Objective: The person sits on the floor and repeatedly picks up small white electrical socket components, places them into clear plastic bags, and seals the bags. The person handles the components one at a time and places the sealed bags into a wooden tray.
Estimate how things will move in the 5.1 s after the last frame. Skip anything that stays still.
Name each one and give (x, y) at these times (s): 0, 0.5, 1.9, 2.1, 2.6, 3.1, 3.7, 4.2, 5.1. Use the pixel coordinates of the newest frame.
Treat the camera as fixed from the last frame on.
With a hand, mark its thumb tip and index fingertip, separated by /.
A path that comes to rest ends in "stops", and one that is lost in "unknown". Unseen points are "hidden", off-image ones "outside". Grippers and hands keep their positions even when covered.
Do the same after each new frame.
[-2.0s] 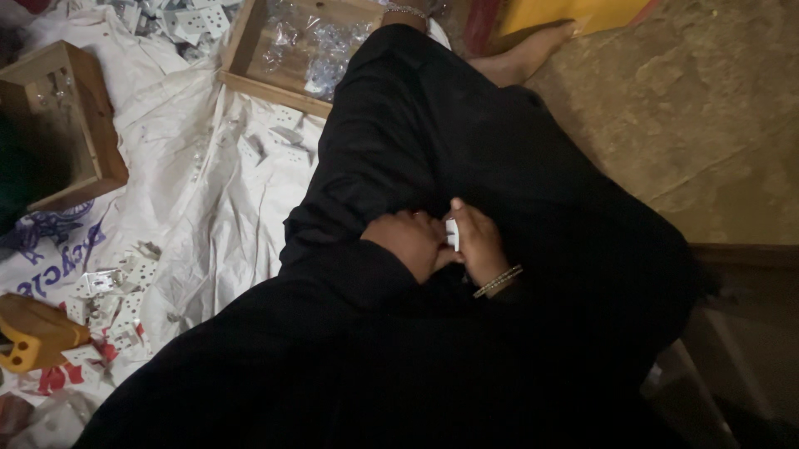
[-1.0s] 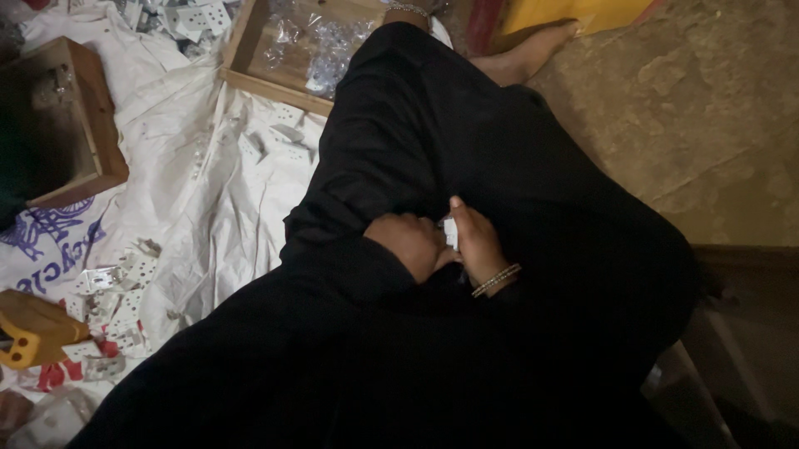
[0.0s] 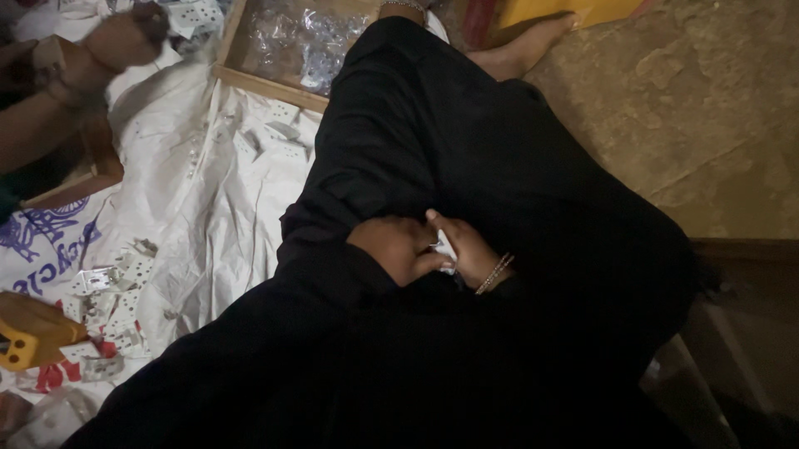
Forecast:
white electrical socket: (444, 247) (435, 247) (477, 227) (473, 220) (454, 234) (457, 268) (421, 296) (464, 282) (432, 260)
bunch of clear plastic bags: hidden hidden (467, 249) (454, 242) (436, 264) (439, 297) (410, 314) hidden hidden
left hand: (449, 265)/(432, 245) (430, 232)/(419, 247) (374, 217)/(373, 205) (318, 221)/(317, 209) (233, 224)/(231, 213) outside (16, 256)/(16, 251) (317, 102)/(316, 98) (298, 112)/(295, 104)
right hand: (433, 214)/(437, 245) (446, 212)/(421, 232) (467, 208)/(455, 226) (453, 214)/(451, 221) (422, 245)/(431, 232) (445, 301)/(438, 272) (403, 317)/(395, 280) outside outside

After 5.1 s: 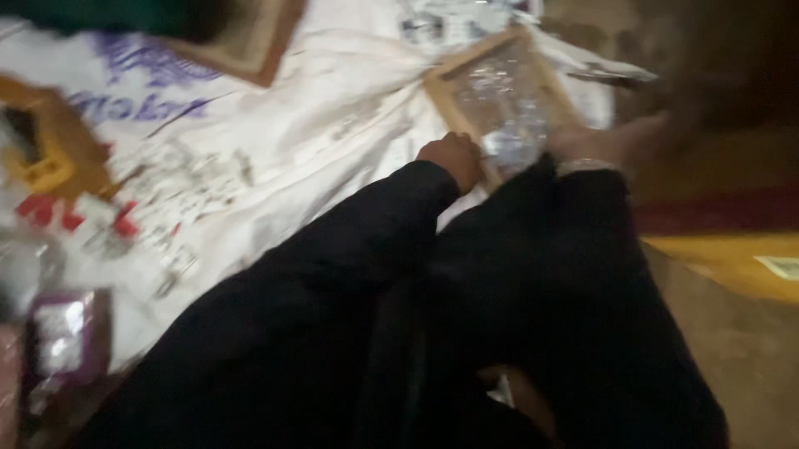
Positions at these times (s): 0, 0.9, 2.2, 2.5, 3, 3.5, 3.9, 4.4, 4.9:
white electrical socket: (502, 390) (534, 405) (521, 379) (515, 354) (508, 324) (507, 334) (498, 340) (489, 293) (373, 223)
bunch of clear plastic bags: hidden (496, 420) (492, 400) (503, 396) (486, 392) (493, 374) (485, 382) (492, 379) (506, 402)
left hand: (468, 169)/(466, 157) (256, 147)/(258, 138) (510, 411)/(544, 385) (511, 371)/(516, 356) (497, 368)/(506, 359) (502, 422)/(506, 400) (502, 351)/(490, 339) (487, 300)/(466, 294) (224, 168)/(204, 154)
right hand: (621, 93)/(596, 116) (539, 326)/(559, 310) (551, 352)/(517, 325) (533, 346)/(527, 325) (508, 330)/(507, 313) (503, 343)/(506, 316) (495, 354)/(506, 321) (495, 366)/(510, 319) (496, 357)/(511, 344)

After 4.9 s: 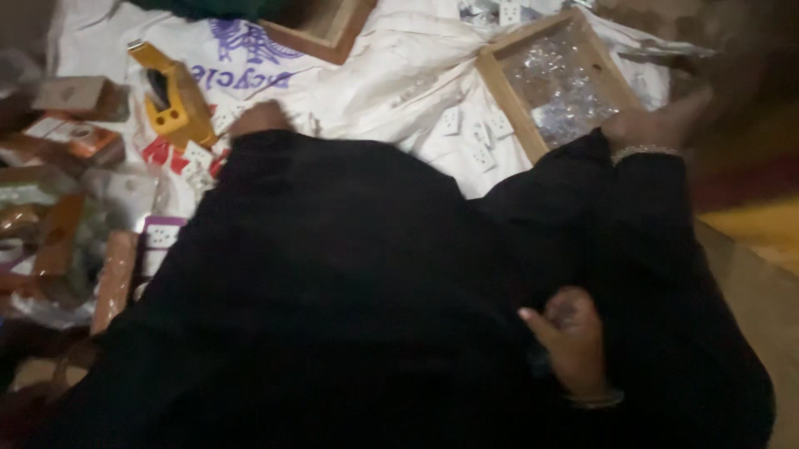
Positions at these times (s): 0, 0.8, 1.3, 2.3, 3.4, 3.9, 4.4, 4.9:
white electrical socket: (422, 170) (289, 86) stops
white electrical socket: (481, 158) (480, 140) (457, 133) (559, 296) (550, 304) (554, 309) (569, 297) (562, 303)
bunch of clear plastic bags: (541, 358) (543, 343) (550, 325) (535, 347) (533, 346) (533, 342) (544, 335) (532, 342)
left hand: (300, 123)/(285, 111) (481, 161)/(479, 159) (453, 104)/(450, 94) (540, 325)/(541, 270) (533, 334)/(507, 309) (544, 332)/(509, 319) (534, 304)/(504, 314) (546, 340)/(537, 278)
right hand: (532, 314)/(549, 302) (566, 300)/(561, 297) (535, 296)/(570, 273) (578, 290)/(553, 289) (565, 293)/(548, 291) (580, 302)/(559, 285) (596, 296)/(576, 269) (584, 286)/(551, 271)

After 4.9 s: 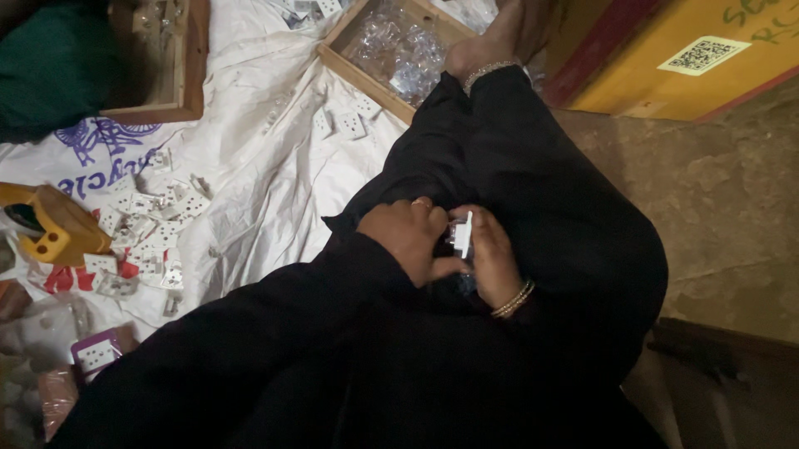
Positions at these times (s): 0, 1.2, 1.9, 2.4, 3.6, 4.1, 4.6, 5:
white electrical socket: (463, 234) (453, 236) (463, 229) (465, 227) (465, 231) (446, 249) (440, 261) (439, 257)
bunch of clear plastic bags: (466, 281) (457, 280) (461, 262) (460, 267) (450, 277) (428, 279) (437, 281) (440, 277)
small thin screwdriver: hidden hidden hidden (433, 239) hidden (438, 227) (434, 223) hidden
left hand: (462, 273)/(434, 224) (454, 232)/(430, 245) (457, 279)/(439, 274) (447, 261)/(439, 235) (274, 112)/(258, 97) (445, 237)/(449, 220) (439, 236)/(429, 234) (424, 237)/(421, 243)
right hand: (482, 211)/(456, 212) (454, 240)/(434, 234) (482, 211)/(444, 237) (487, 209)/(449, 234) (443, 252)/(440, 235) (431, 262)/(425, 248) (439, 262)/(430, 251) (450, 260)/(441, 242)

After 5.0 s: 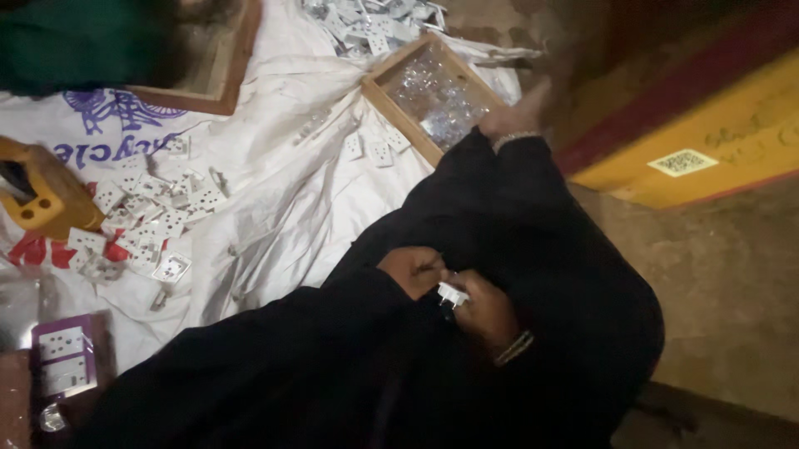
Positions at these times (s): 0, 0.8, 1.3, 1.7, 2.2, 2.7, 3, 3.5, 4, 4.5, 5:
white electrical socket: (452, 294) (446, 304) (293, 186) (125, 177) hidden hidden hidden hidden hidden hidden hidden
white electrical socket: (353, 146) (353, 146) (353, 146) (353, 146) (366, 153) (377, 160) (383, 164) (439, 200) (441, 207) (440, 203) (467, 203)
bunch of clear plastic bags: (447, 313) (440, 323) (515, 303) (561, 305) (504, 216) (452, 226) (454, 235) (453, 233) (453, 236) (452, 238) (470, 239)
left hand: (445, 273)/(440, 278) (431, 309)/(442, 290) (281, 181)/(286, 177) (144, 179)/(121, 169) (366, 105)/(357, 96) (369, 147)/(368, 149) (376, 150)/(374, 156) (419, 188)/(412, 177) (351, 114)/(354, 119) (437, 189)/(435, 173) (440, 178)/(437, 179)
right hand: (459, 299)/(452, 280) (452, 305)/(455, 292) (522, 284)/(529, 271) (585, 251)/(584, 250) (572, 147)/(536, 169) (450, 187)/(443, 182) (449, 197)/(440, 196) (459, 192)/(459, 200) (453, 197)/(442, 218) (464, 192)/(455, 202) (483, 193)/(476, 188)

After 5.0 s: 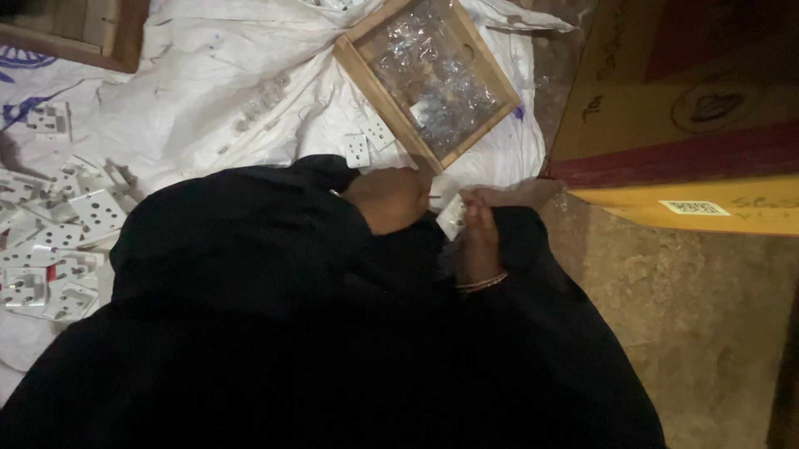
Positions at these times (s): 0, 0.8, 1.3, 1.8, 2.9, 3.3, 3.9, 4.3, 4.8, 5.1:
white electrical socket: (452, 217) (457, 230) (457, 230) (456, 232) (462, 226) (462, 224) (446, 234) (455, 227) (467, 209) (453, 214)
bunch of clear plastic bags: (449, 257) (454, 269) (456, 266) (456, 269) hidden hidden hidden (447, 264) (445, 245) (431, 249)
left hand: (427, 199)/(421, 194) (453, 259)/(439, 214) (449, 255)/(429, 215) (451, 256)/(428, 240) (458, 240)/(434, 248) (451, 248)/(434, 236) (444, 262)/(431, 243) (446, 247)/(441, 227) (446, 225)/(438, 216) (433, 220)/(429, 213)
right hand: (472, 208)/(463, 194) (471, 214)/(462, 214) (472, 209)/(462, 210) (467, 214)/(457, 216) (479, 216)/(472, 209) (486, 203)/(468, 207) (457, 207)/(453, 207) (473, 202)/(456, 202) (471, 205)/(459, 192) (455, 204)/(452, 188)

